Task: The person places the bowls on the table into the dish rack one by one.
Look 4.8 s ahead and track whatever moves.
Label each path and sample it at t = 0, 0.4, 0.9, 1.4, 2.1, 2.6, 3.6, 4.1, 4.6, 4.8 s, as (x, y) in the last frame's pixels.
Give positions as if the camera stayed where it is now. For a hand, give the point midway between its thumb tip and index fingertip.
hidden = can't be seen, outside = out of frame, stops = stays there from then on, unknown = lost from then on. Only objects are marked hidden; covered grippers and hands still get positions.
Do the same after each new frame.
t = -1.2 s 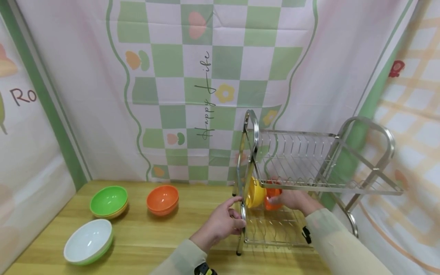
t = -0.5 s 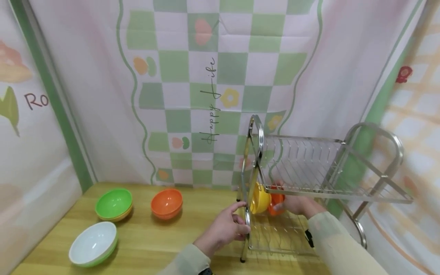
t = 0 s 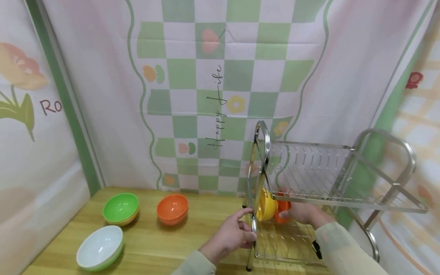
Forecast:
left hand: (264, 223) (264, 223) (265, 223) (264, 223) (248, 227) (218, 224) (96, 221) (94, 237) (106, 242) (103, 241)
right hand: (288, 202) (288, 198) (303, 206) (292, 214) (268, 221) (262, 223) stops

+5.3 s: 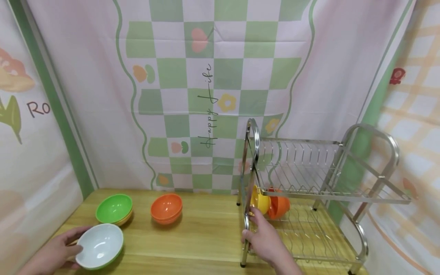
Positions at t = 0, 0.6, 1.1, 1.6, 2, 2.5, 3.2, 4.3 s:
white plastic bowl: (100, 245) (97, 243) (94, 240) (91, 231) (114, 228) (157, 234) (199, 241) (215, 246)
green plastic bowl: (105, 265) (102, 248) stops
left hand: (97, 239) (98, 237) (90, 237) (88, 229) (111, 226) (156, 227) (197, 231) (212, 236)
right hand: (253, 217) (253, 217) (253, 217) (253, 217) (253, 217) (253, 217) (253, 217) (240, 232)

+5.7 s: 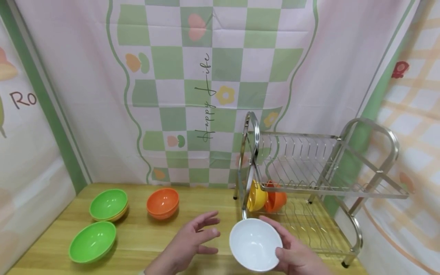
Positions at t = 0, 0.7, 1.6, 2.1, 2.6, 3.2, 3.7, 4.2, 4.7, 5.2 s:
white plastic bowl: (256, 244) (301, 219) (304, 207) (299, 207) (294, 204) stops
left hand: (227, 220) (253, 214) stops
right hand: (274, 228) (320, 213) (313, 199) (305, 199) (299, 195) (299, 194) (303, 192) (299, 201) (276, 208) (261, 202)

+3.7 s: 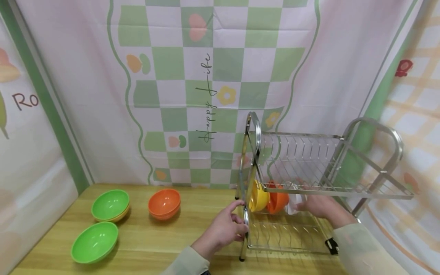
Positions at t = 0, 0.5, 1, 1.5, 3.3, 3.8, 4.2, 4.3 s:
left hand: (257, 215) (257, 215) (258, 215) (257, 215) (84, 227) (86, 239) (92, 240) (93, 241)
right hand: (305, 192) (301, 201) (278, 209) (263, 202) (253, 214) stops

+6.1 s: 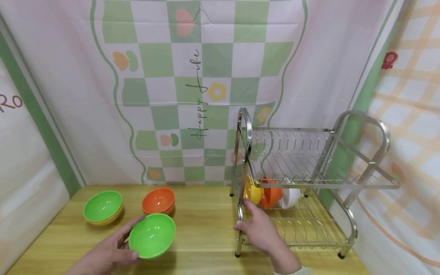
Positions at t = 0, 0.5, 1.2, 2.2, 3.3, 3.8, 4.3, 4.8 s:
green plastic bowl: (152, 235) (171, 234) (187, 236) (200, 239) (268, 229) (299, 220) (311, 205) (307, 201)
left hand: (151, 232) (168, 232) (183, 234) (197, 236) (236, 212) (248, 209) stops
right hand: (247, 210) (247, 210) (239, 222) (222, 228) (287, 219) (309, 212) (319, 200) unknown

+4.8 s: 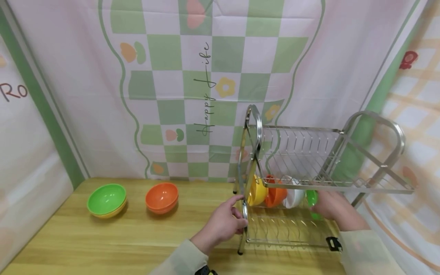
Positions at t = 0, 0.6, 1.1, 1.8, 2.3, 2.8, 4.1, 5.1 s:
left hand: (256, 209) (256, 209) (256, 209) (256, 209) (256, 209) (256, 209) (218, 212) (98, 191)

